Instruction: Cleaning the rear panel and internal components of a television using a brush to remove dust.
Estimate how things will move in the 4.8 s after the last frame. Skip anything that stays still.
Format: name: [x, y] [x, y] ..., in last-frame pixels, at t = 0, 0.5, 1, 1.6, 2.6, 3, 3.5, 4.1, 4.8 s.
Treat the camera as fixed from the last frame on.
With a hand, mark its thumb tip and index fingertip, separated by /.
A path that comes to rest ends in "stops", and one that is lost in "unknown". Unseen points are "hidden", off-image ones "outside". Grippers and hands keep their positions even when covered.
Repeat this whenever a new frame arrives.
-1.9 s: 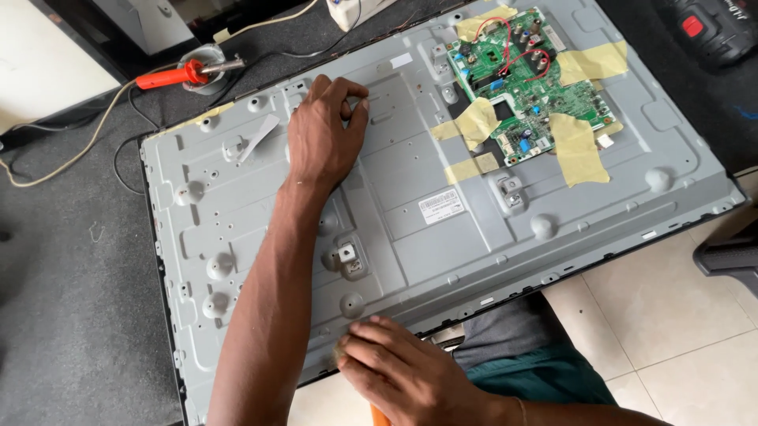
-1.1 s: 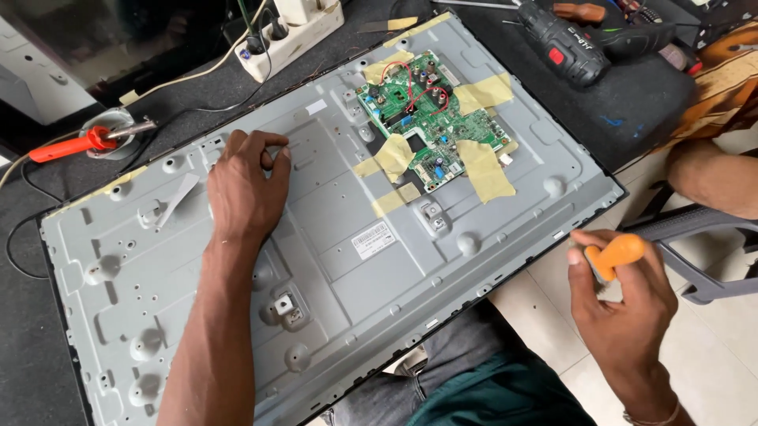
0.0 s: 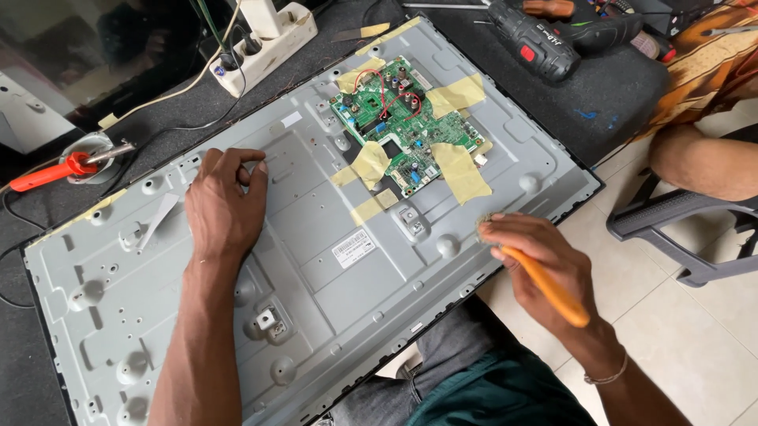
orange-handled paint brush: [527, 265] [516, 274] [536, 252] [526, 264] [516, 274] [507, 279] [505, 279] [504, 274] [503, 270]
left hand: [259, 170]/[260, 164] [259, 171]/[260, 164] [258, 173]/[260, 165] [258, 174]/[263, 163] [257, 174]/[262, 161] [256, 174]/[260, 164] [256, 175]/[260, 164] [260, 174]/[260, 165] [337, 186]/[335, 188]
right hand: [498, 247]/[486, 238] [491, 252]/[477, 247] [516, 223]/[503, 221] [512, 236]/[490, 230] [498, 245]/[485, 232] [488, 256]/[482, 239] [487, 255]/[483, 240] [491, 254]/[484, 241] [492, 257]/[486, 247]

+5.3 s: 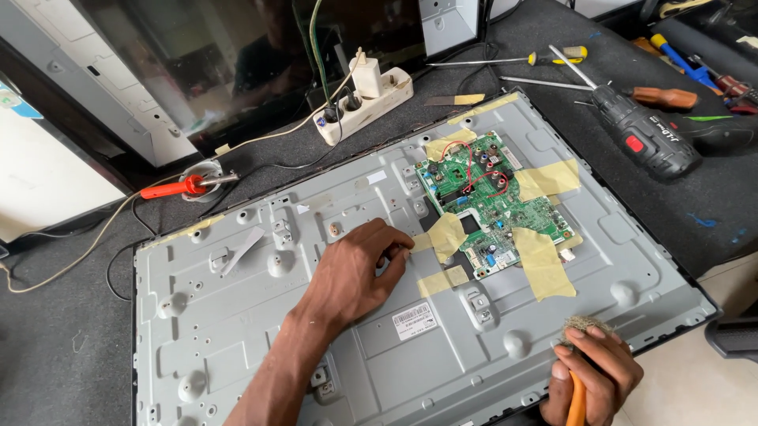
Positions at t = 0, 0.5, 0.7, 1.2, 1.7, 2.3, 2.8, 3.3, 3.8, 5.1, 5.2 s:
orange-handled paint brush: [578, 386] [577, 385] [578, 386] [577, 384] [576, 387] [579, 386] [579, 386] [578, 386] [692, 335] [582, 141] [564, 134]
left hand: [398, 253]/[408, 250] [404, 252]/[402, 254] [400, 253]/[399, 256] [391, 264]/[398, 262] [397, 263]/[402, 264] [403, 257]/[413, 247] [407, 253]/[407, 244] [407, 250]/[411, 241] stops
right hand: [565, 366]/[561, 350] [565, 369]/[561, 350] [565, 370]/[562, 352] [565, 369]/[561, 351] [565, 370]/[561, 353] [568, 370]/[563, 352] [567, 369]/[563, 352] [567, 366]/[560, 350] [664, 305]/[658, 279] [577, 150]/[561, 144] [570, 141]/[550, 135]

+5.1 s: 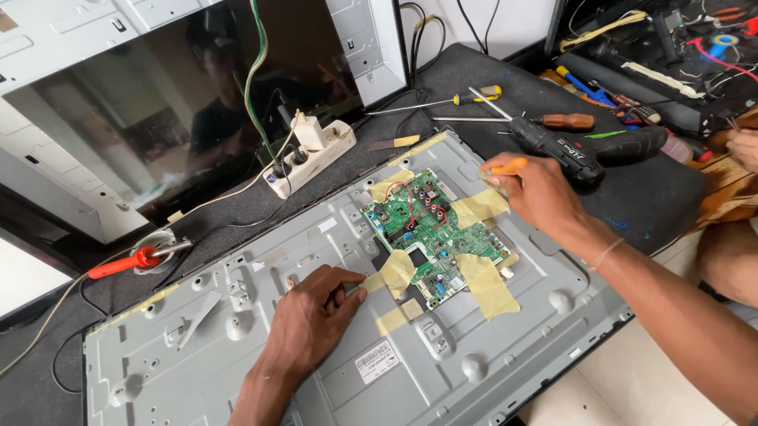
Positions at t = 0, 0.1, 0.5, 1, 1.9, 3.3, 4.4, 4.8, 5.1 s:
orange-handled paint brush: [502, 170] [487, 166] [477, 167] [440, 129] [450, 153] [443, 123] [447, 156] [451, 129] [440, 123]
right hand: [500, 179]/[486, 175] [493, 171]/[475, 168] [491, 174]/[480, 177] [451, 142]/[446, 137] [459, 172]/[464, 163] [446, 153]/[443, 136] [451, 183]/[462, 164] [450, 154]/[466, 143] [438, 146]/[453, 134]

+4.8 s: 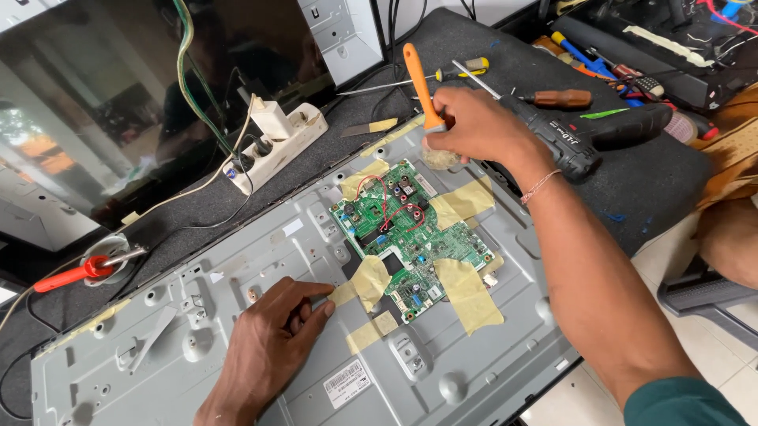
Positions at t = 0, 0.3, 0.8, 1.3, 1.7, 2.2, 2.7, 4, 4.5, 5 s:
orange-handled paint brush: [429, 114] [416, 106] [415, 114] [432, 84] [423, 105] [417, 103] [416, 105] [413, 112] [405, 124] [409, 122]
right hand: [429, 142]/[446, 129] [415, 132]/[431, 119] [408, 132]/[430, 130] [413, 96]/[410, 94] [409, 115]/[404, 120] [407, 113]/[396, 110] [409, 115]/[401, 108] [399, 124]/[399, 127] [398, 129]/[392, 129] [404, 127]/[398, 128]

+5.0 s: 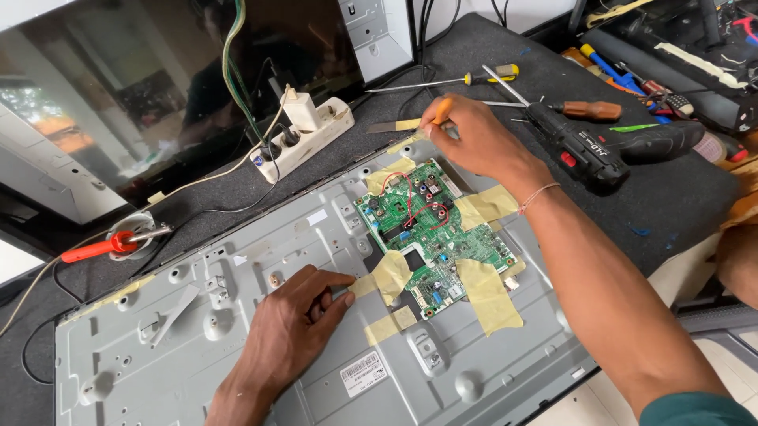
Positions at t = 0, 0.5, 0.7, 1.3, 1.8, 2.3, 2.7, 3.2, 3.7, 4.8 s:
orange-handled paint brush: [437, 121] [459, 100] [477, 87] [466, 91] [463, 92] [447, 110] [441, 111] [438, 106] [439, 105] [340, 139]
right hand: [432, 125]/[425, 126] [446, 102]/[443, 104] [464, 95]/[459, 103] [450, 116]/[448, 116] [445, 120]/[444, 117] [432, 134]/[427, 134] [433, 138]/[428, 136] [432, 136]/[429, 135] [431, 138]/[430, 135] [331, 160]/[331, 153]

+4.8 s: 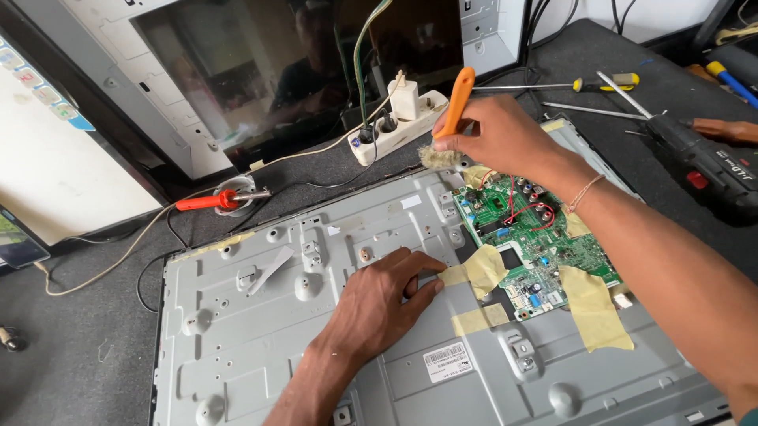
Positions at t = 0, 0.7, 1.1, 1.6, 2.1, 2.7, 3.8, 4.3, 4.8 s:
orange-handled paint brush: [450, 127] [484, 116] [480, 123] [471, 135] [490, 112] [491, 109] [481, 118] [485, 121] [498, 104]
right hand: [437, 146]/[436, 140] [470, 130]/[467, 122] [468, 134]/[467, 126] [462, 147]/[457, 142] [481, 127]/[480, 120] [475, 132]/[473, 125] [470, 132]/[465, 128] [479, 134]/[474, 128] [490, 119]/[485, 110]

